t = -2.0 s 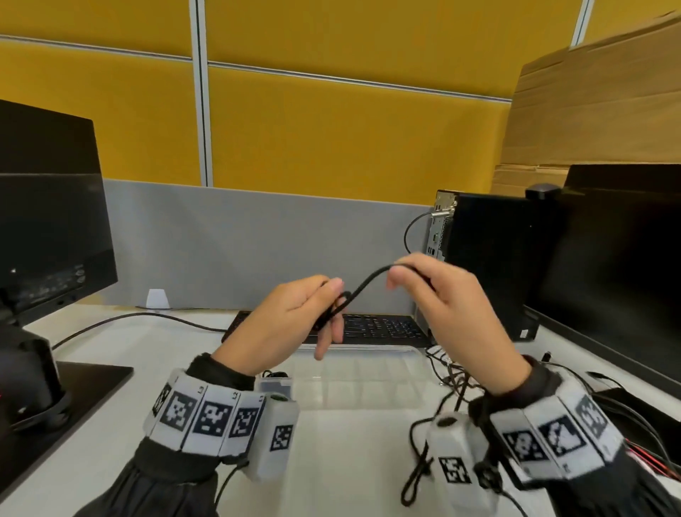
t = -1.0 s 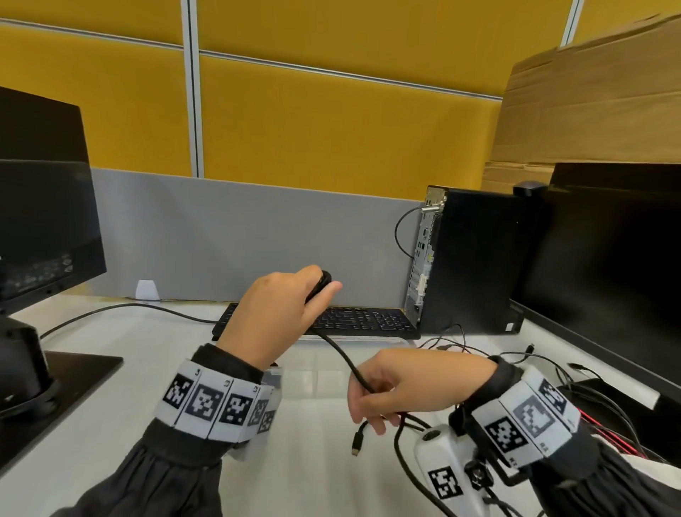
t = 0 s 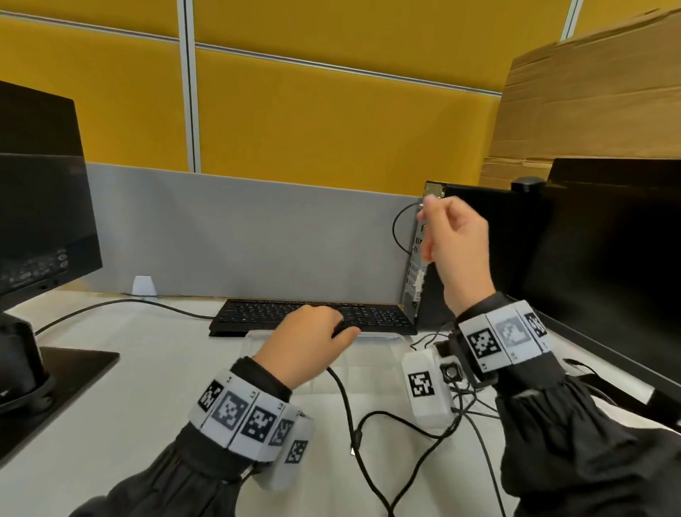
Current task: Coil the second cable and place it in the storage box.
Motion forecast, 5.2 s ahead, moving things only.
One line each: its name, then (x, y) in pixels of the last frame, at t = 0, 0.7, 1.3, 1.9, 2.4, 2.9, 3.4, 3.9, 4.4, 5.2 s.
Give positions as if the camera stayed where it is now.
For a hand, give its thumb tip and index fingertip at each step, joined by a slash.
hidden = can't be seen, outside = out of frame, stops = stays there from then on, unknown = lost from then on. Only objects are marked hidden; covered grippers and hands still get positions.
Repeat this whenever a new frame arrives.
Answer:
thick black cable: (343, 394) (283, 337) (289, 280) (152, 296) (172, 295) (238, 286) (327, 283) (294, 242) (346, 295) (332, 268)
left hand: (359, 321)/(326, 341) (190, 239)/(178, 280) (165, 238)/(157, 279) (96, 242)/(87, 280) (124, 236)/(113, 283) (217, 236)/(230, 263) (322, 261)/(340, 291) (307, 241)/(324, 232) (354, 274)/(362, 302) (346, 269)/(345, 285)
right hand: (429, 196)/(419, 221) (404, 344)/(421, 363) (544, 258)/(529, 258) (445, 362)/(459, 364) (525, 277)/(514, 278) (319, 324)/(320, 278) (346, 239)/(347, 250) (312, 321)/(300, 330) (358, 266)/(358, 270) (332, 328)/(341, 352)

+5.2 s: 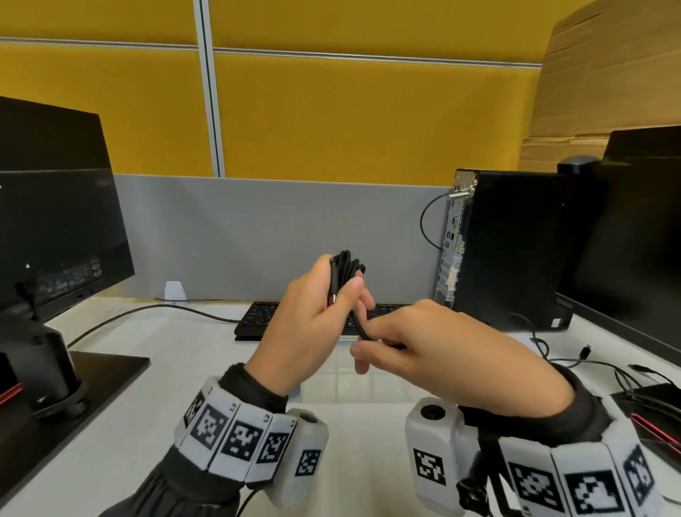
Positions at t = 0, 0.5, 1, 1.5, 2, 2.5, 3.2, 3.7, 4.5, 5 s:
thick black cable: (346, 272) (378, 319) (282, 248) (118, 223) (206, 231) (255, 243) (341, 262) (351, 278) (357, 301) (339, 271)
left hand: (362, 272)/(362, 290) (372, 290)/(402, 337) (249, 209)/(267, 257) (93, 218)/(106, 232) (168, 196)/(202, 212) (231, 207)/(259, 235) (327, 234)/(355, 271) (336, 253)/(379, 282) (345, 252)/(383, 315) (325, 235)/(354, 264)
right hand: (346, 341)/(359, 366) (388, 269)/(400, 288) (438, 255)/(448, 297) (542, 250)/(549, 272) (434, 262)/(428, 300) (498, 229)/(488, 253) (365, 249)/(344, 236) (394, 235)/(384, 254) (373, 243)/(368, 259) (385, 247)/(367, 257)

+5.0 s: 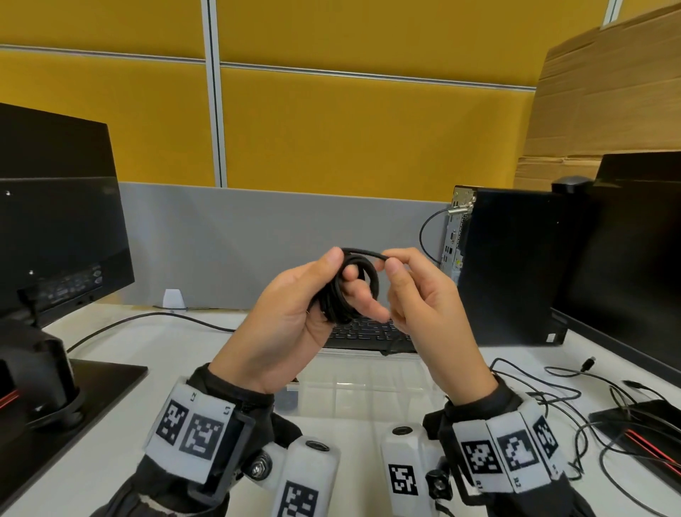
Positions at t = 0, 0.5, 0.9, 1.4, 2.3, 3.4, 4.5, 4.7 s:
thick black cable: (347, 286) (336, 287) (331, 287) (301, 258) (313, 258) (320, 272) (239, 249) (233, 250)
left hand: (335, 251)/(363, 280) (335, 247)/(336, 292) (351, 271)/(337, 304) (321, 251)/(333, 263) (307, 239)/(328, 230) (308, 246)/(339, 251) (260, 270)/(253, 260) (256, 269)/(247, 258)
right hand: (390, 262)/(372, 272) (393, 264)/(374, 267) (360, 292)/(344, 302) (333, 350)/(339, 378) (350, 345)/(342, 320) (348, 365)/(349, 372) (393, 388)/(411, 410) (391, 344)/(409, 371)

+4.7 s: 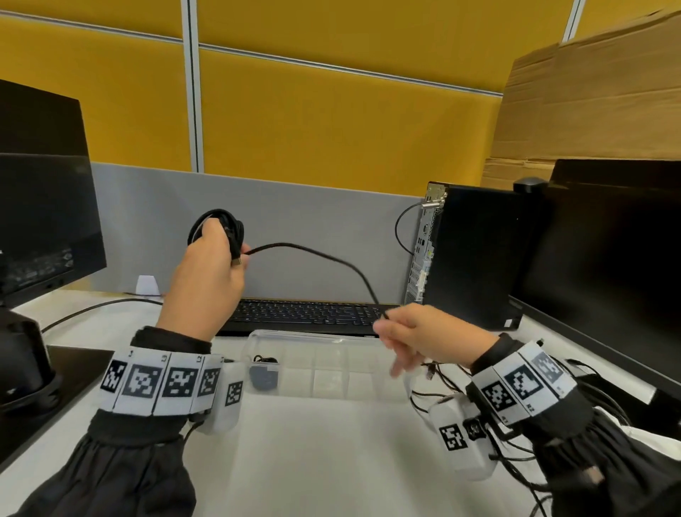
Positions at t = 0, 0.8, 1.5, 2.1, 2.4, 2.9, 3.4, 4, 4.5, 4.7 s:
thick black cable: (223, 232) (271, 258) (326, 278) (337, 285) (330, 256) (319, 270) (341, 286) (334, 284) (326, 288) (328, 282)
left hand: (245, 252)/(236, 241) (290, 274)/(287, 270) (318, 262)/(348, 273) (328, 261)/(357, 290) (310, 231)/(349, 244) (313, 248)/(341, 271) (337, 254)/(358, 290) (336, 255)/(356, 297) (347, 285)/(337, 304) (343, 276)/(340, 268)
right hand: (371, 322)/(386, 346) (374, 283)/(378, 237) (346, 290)/(341, 291) (367, 246)/(357, 244) (346, 294)/(330, 309) (353, 289)/(356, 307) (364, 265)/(348, 271) (364, 252)/(365, 257) (343, 257)/(326, 289) (335, 267)/(329, 287)

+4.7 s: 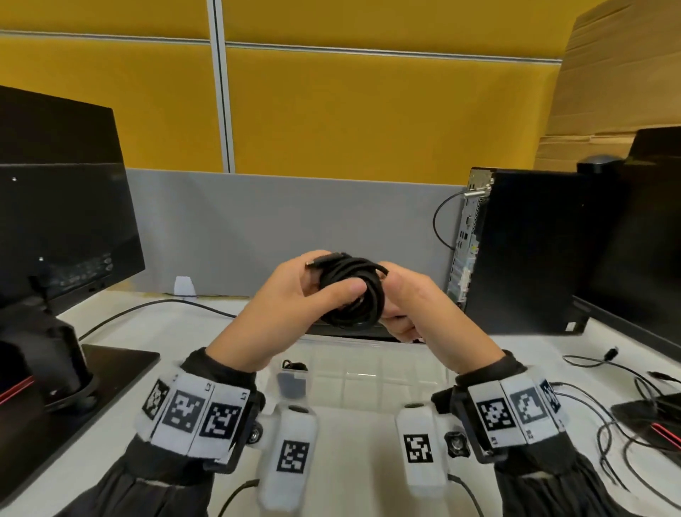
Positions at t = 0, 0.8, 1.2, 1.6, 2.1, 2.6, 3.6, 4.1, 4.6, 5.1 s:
thick black cable: (351, 290) (340, 279) (357, 287) (359, 280) (354, 291) (351, 306) (332, 341) (329, 349) (329, 350) (321, 348)
left hand: (368, 282)/(366, 272) (338, 240)/(354, 238) (354, 250)/(369, 245) (343, 241)/(374, 243) (338, 252)/(365, 263) (332, 282)/(354, 274) (322, 321)/(325, 309) (320, 328)/(321, 313) (337, 340)/(337, 316) (334, 342)/(333, 319)
right hand: (358, 274)/(354, 295) (372, 269)/(358, 267) (426, 248)/(413, 259) (414, 250)/(395, 248) (364, 276)/(344, 270) (343, 299)/(335, 288) (371, 359)/(355, 348) (337, 337)/(355, 362) (341, 354)/(359, 371) (334, 347)/(339, 350)

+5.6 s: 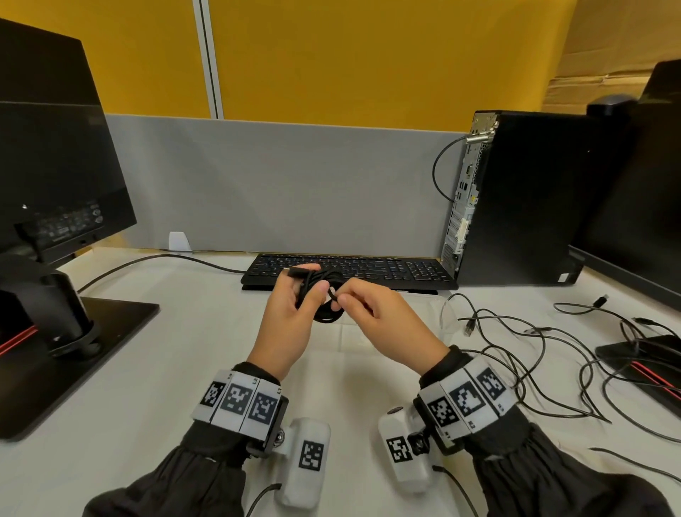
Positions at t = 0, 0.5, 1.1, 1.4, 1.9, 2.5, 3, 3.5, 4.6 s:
thick black cable: (322, 295) (329, 299) (345, 303) (341, 305) (336, 303) (351, 313) (346, 338) (334, 336) (316, 293)
left hand: (323, 283)/(321, 265) (326, 277)/(332, 274) (334, 278)/(352, 274) (332, 282)/(347, 282) (331, 279)/(337, 267) (338, 280)/(324, 252) (385, 348)/(373, 317) (360, 355)/(365, 305) (338, 303)/(326, 263)
right hand: (340, 293)/(332, 306) (362, 292)/(354, 308) (365, 275)/(353, 275) (360, 284)/(348, 283) (340, 287)/(349, 279) (354, 296)/(356, 305) (329, 317)/(328, 325) (324, 311)/(321, 315) (308, 290)/(308, 272)

